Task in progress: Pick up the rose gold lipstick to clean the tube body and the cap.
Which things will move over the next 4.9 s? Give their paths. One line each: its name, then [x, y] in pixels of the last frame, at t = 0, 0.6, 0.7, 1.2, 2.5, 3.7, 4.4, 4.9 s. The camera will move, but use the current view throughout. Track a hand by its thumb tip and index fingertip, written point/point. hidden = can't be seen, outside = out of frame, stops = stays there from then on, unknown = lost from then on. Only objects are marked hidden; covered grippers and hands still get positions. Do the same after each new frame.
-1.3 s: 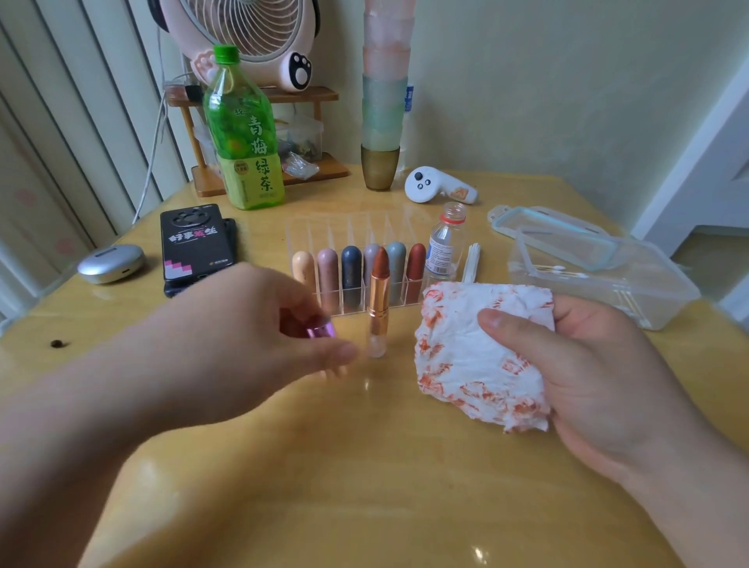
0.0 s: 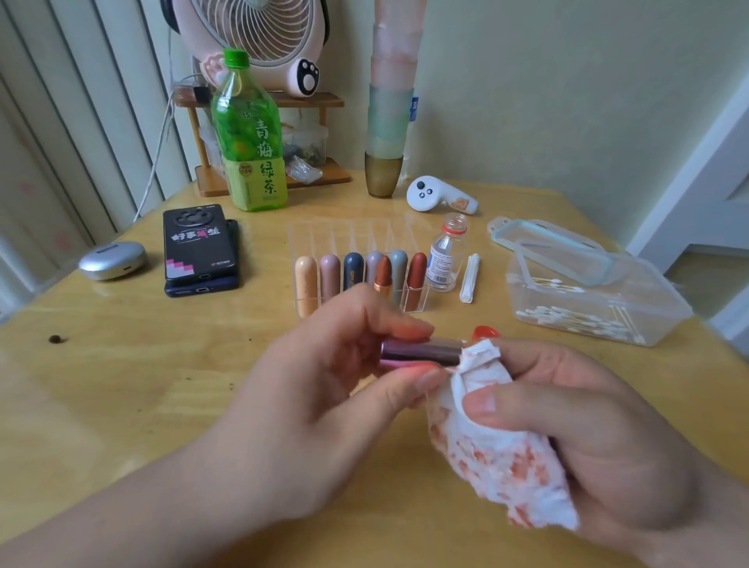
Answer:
metallic purple-pink lipstick cap: [419, 353] [427, 369] [402, 351] [424, 354] [419, 387] [430, 397] [399, 363] [358, 428]
white wipe with lipstick stains: [497, 443] [465, 409] [472, 428] [477, 401] [530, 474] [470, 427] [465, 444] [461, 455]
left hand: [440, 344]/[433, 333] [440, 358]/[411, 378] [424, 361]/[405, 367] [427, 329]/[419, 407] [461, 414]/[448, 407] [442, 373]/[416, 431] [445, 402]/[446, 375] [391, 464]/[368, 471]
right hand: [469, 413]/[417, 385] [459, 410]/[452, 431] [464, 432]/[430, 420] [468, 409]/[480, 432] [502, 482]/[418, 442] [466, 418]/[486, 454] unknown

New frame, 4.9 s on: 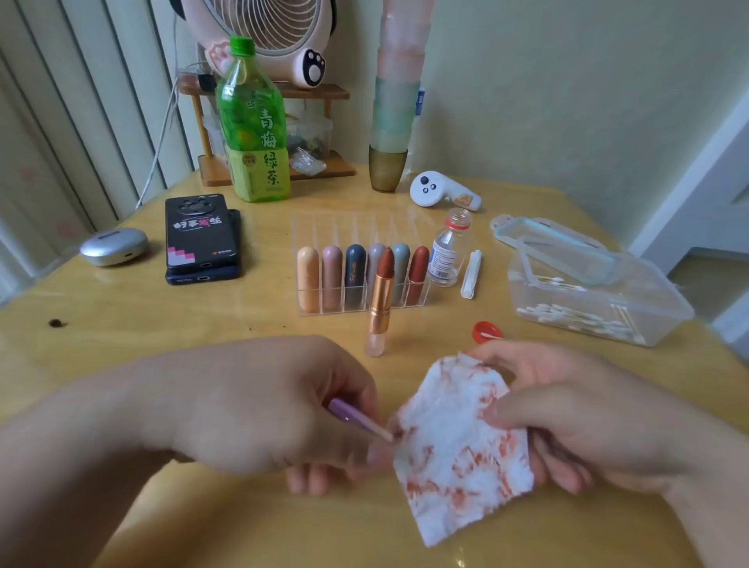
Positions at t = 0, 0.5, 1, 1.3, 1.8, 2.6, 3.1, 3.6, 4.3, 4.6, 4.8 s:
rose gold lipstick tube: [380, 305] [380, 305] [381, 292] [372, 289] [375, 306] [378, 315] [396, 291] [403, 309] [384, 334] [374, 346] [427, 227]
metallic purple-pink lipstick cap: [357, 418] [294, 294] [325, 278] [343, 269] [340, 286] [341, 288] [300, 259] [359, 279] [364, 306] [393, 271] [453, 169]
white wipe with lipstick stains: [460, 447] [431, 464] stops
left hand: [390, 454]/[366, 462] [316, 294]/[320, 285] [388, 313]/[376, 274] [382, 291]/[393, 294] [379, 291]/[390, 315] [390, 301]/[390, 313] [284, 211]/[330, 254] [342, 248]/[384, 283] [376, 270]/[421, 335] [326, 245]/[398, 354] [319, 272]/[358, 325]
right hand: [483, 422]/[450, 381] [442, 358]/[464, 342] [359, 331]/[363, 323] [357, 323]/[351, 314] [359, 348]/[354, 333] [364, 344]/[372, 338] [409, 301]/[409, 324] [383, 322]/[375, 317] [360, 344]/[368, 275] [379, 294]/[385, 228] [433, 183]/[454, 141]

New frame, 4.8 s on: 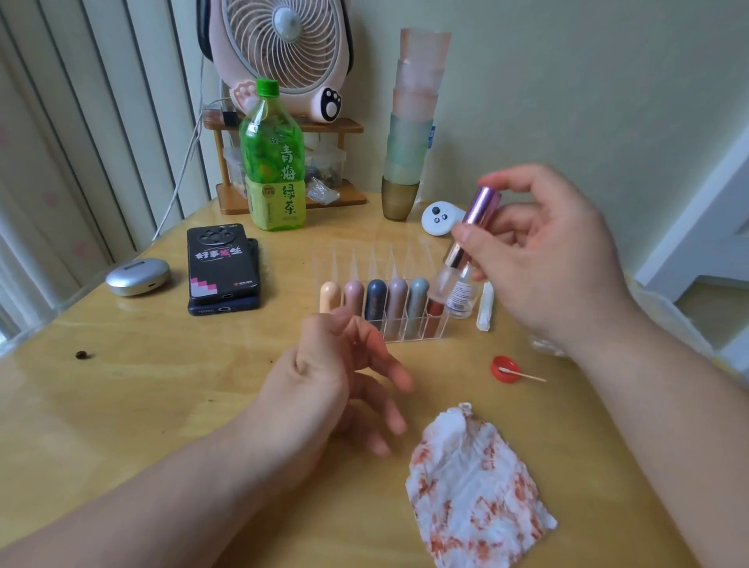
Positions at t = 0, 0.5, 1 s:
rose gold lipstick tube: [452, 267] [436, 253] [434, 272]
metallic purple-pink lipstick cap: [477, 213] [450, 215] [440, 242]
left hand: [348, 311]/[384, 363] [402, 349]/[381, 355] [403, 351]/[379, 377]
right hand: [458, 225]/[479, 188] [438, 219]/[445, 195] [432, 243]/[439, 239]

